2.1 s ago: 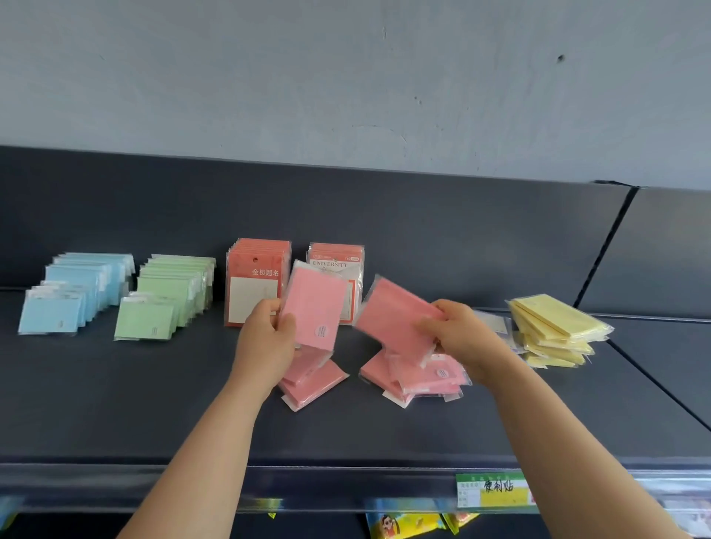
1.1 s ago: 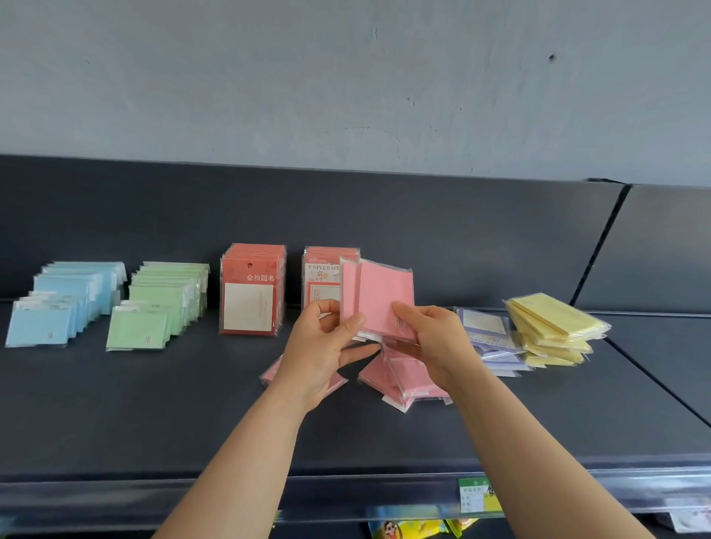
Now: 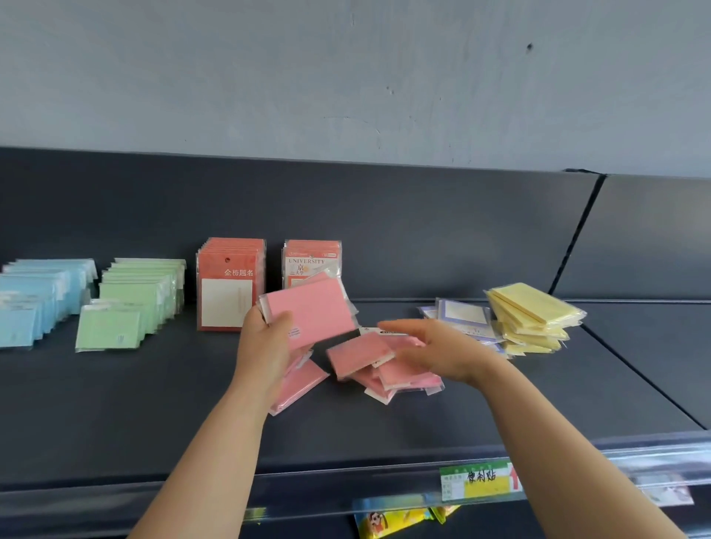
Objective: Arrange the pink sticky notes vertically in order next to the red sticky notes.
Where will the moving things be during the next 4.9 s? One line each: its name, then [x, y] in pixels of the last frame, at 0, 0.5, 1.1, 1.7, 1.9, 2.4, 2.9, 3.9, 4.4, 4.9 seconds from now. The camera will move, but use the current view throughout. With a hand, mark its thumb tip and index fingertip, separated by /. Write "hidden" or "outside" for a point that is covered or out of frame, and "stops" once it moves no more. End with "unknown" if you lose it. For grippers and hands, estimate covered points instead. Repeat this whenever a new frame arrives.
bunch of pink sticky note packs: [311, 312] [312, 320] [321, 321] [330, 327] [329, 327] [329, 317] [313, 304] [313, 315] [283, 318] [329, 318]
pink sticky note pack with white header: hidden [391, 342] [391, 342] [409, 367] [412, 362] [407, 322] [311, 307] hidden hidden hidden
square pink sticky note pack: hidden hidden hidden hidden hidden [409, 371] [406, 365] [320, 318] [287, 320] [335, 322]
square pink sticky note pack: hidden hidden hidden [362, 375] [362, 375] [362, 375] [362, 375] [362, 375] [382, 359] [394, 377]
small pink sticky note pack: [404, 372] [397, 369] [404, 384] [417, 426] stops
small pink sticky note pack: [359, 355] [340, 352] stops
left hand: [290, 315]/[291, 296] [291, 321]/[294, 301] [298, 321]/[299, 302] [311, 328]/[309, 309] [309, 330]/[308, 309] [311, 316]/[313, 299] [295, 306]/[284, 296] [305, 307]/[287, 296] [263, 310]/[247, 303] [310, 311]/[304, 290]
right hand: [408, 348]/[380, 324] [388, 385]/[391, 337] [410, 387]/[417, 339] [421, 390]/[434, 342] [432, 378]/[439, 328] [435, 298]/[430, 304] [413, 342]/[452, 362] [389, 340]/[413, 328] [384, 377]/[403, 339] [381, 333]/[399, 291]

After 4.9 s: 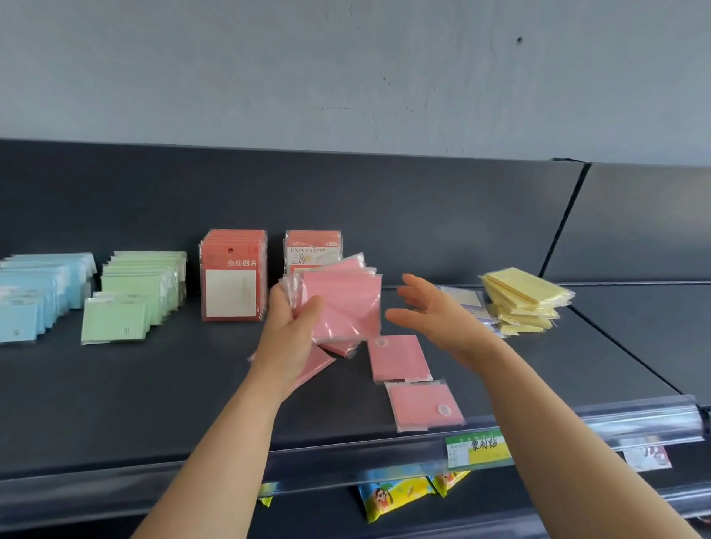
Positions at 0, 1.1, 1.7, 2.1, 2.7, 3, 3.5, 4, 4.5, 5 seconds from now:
bunch of pink sticky note packs: [337, 302] [382, 288] stops
left hand: [319, 296]/[311, 276] [362, 290]/[356, 281] [368, 300]/[345, 273] [370, 302]/[341, 274] [362, 290]/[354, 275] [365, 312]/[365, 302] [362, 294]/[359, 283] [367, 299]/[364, 292] [366, 298]/[363, 291] [352, 304]/[346, 293]
right hand: [386, 316]/[401, 277] [404, 281]/[397, 256] [400, 279]/[408, 275] [400, 282]/[418, 281] [403, 295]/[410, 275] [406, 310]/[411, 284] [409, 285]/[418, 274] [408, 291]/[416, 280] [408, 294]/[419, 277] [401, 295]/[420, 271]

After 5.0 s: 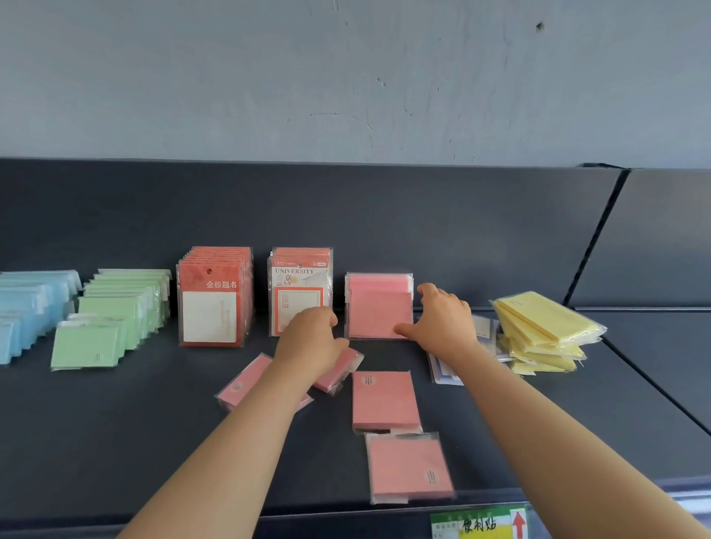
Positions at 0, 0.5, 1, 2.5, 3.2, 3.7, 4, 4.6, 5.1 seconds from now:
square pink sticky note pack: [386, 401] [386, 401] [383, 396] [388, 340] [382, 302] [383, 305] stops
small pink sticky note pack: [409, 467] [409, 467] [409, 467] [409, 467] [409, 467] [409, 467] [409, 467] [409, 463] [361, 416]
small pink sticky note pack: [339, 369] [334, 362] [321, 363] [302, 375] stops
left hand: [340, 332]/[334, 318] [327, 369]/[316, 347] [316, 381]/[313, 347] [373, 362]/[354, 338] [364, 311]/[349, 293] [361, 318]/[350, 302] [370, 310]/[358, 291] [398, 484]/[383, 418] [330, 394]/[323, 359]
right hand: [397, 321]/[420, 294] [385, 363]/[398, 320] [393, 429]/[399, 362] [399, 364]/[413, 337] [401, 315]/[416, 288] [399, 322]/[418, 295] [398, 314]/[412, 286] [410, 453]/[406, 383] [358, 431]/[365, 386]

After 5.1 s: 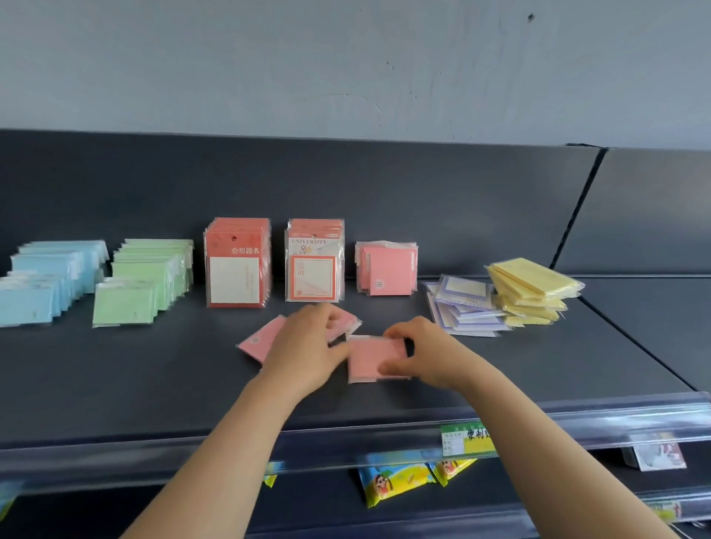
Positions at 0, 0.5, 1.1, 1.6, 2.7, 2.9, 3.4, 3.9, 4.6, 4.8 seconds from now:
small pink sticky note pack: [377, 359] [358, 366] [344, 370] [360, 373] [360, 373] [360, 373] [360, 373] [360, 373] [363, 386] [369, 374]
small pink sticky note pack: [342, 322] [342, 322] [342, 322] [342, 322] [342, 322] [342, 322] [333, 319] [338, 307] [364, 359] [367, 357]
small pink sticky note pack: [262, 339] [275, 344] [280, 349] [304, 292] [330, 286] [319, 285] [324, 317] hidden hidden hidden
square pink sticky note pack: [296, 366] [296, 366] [303, 380] [357, 294] [390, 278] stops
left hand: [352, 337]/[343, 310] [289, 367]/[265, 353] [301, 383]/[271, 349] [335, 297]/[308, 282] [351, 298]/[315, 278] [343, 298]/[307, 281] [326, 322]/[322, 298] [342, 326]/[331, 281] [360, 371]/[337, 343] [361, 371]/[348, 345]
right hand: [376, 368]/[379, 335] [340, 368]/[344, 345] [322, 387]/[326, 344] [370, 308]/[365, 300] [403, 283]/[415, 253] [397, 278]/[410, 246] [351, 321]/[352, 301] [348, 318]/[342, 303] [375, 371]/[383, 340] [380, 373]/[389, 339]

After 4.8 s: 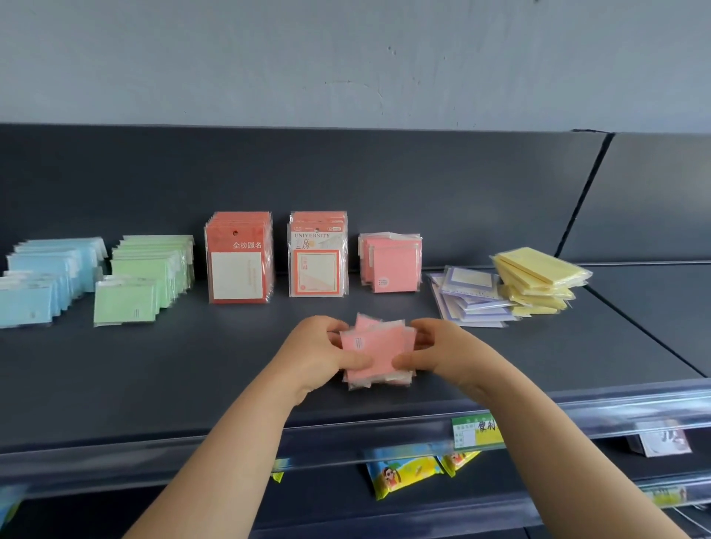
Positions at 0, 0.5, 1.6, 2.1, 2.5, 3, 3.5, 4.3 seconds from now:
small pink sticky note pack: [378, 367] [393, 325] [396, 282] hidden hidden hidden hidden hidden
left hand: [370, 364]/[356, 338] [377, 331]/[363, 296] [384, 287]/[375, 270] [392, 297]/[370, 235] [391, 294]/[373, 227] [392, 298]/[373, 246] [390, 295]/[369, 224] [392, 290]/[372, 237]
right hand: [389, 366]/[397, 331] [407, 333]/[410, 298] [417, 287]/[421, 277] [416, 249]/[409, 236] [415, 235]/[388, 237] [413, 237]/[390, 242] [415, 237]/[405, 225] [409, 289]/[420, 233]

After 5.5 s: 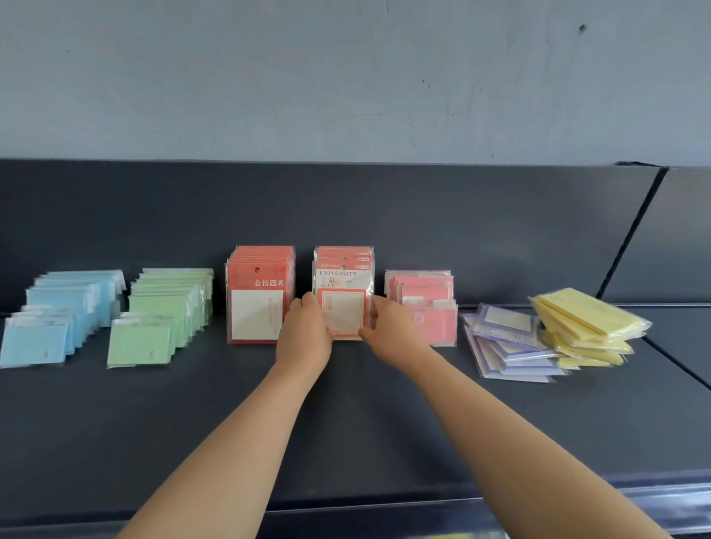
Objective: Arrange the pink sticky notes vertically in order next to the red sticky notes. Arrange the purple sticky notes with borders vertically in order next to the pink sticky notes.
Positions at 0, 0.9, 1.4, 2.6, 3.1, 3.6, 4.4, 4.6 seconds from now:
stack of yellow sticky note packs: [587, 328] [587, 328] [587, 328] [587, 326] [591, 326] [595, 326] [651, 324] [649, 326]
left hand: [330, 323]/[319, 301] [335, 327]/[310, 298] [345, 317]/[325, 285] [610, 318]/[606, 330] [540, 330]/[503, 320] [584, 324]/[590, 333] [640, 310]/[637, 332] [612, 305]/[608, 317]
right hand: [370, 327]/[370, 321] [360, 324]/[365, 308] [390, 322]/[394, 284] [617, 321]/[616, 328] [622, 316]/[629, 283] [613, 357]/[603, 300] [657, 349]/[644, 294] [683, 347]/[651, 293]

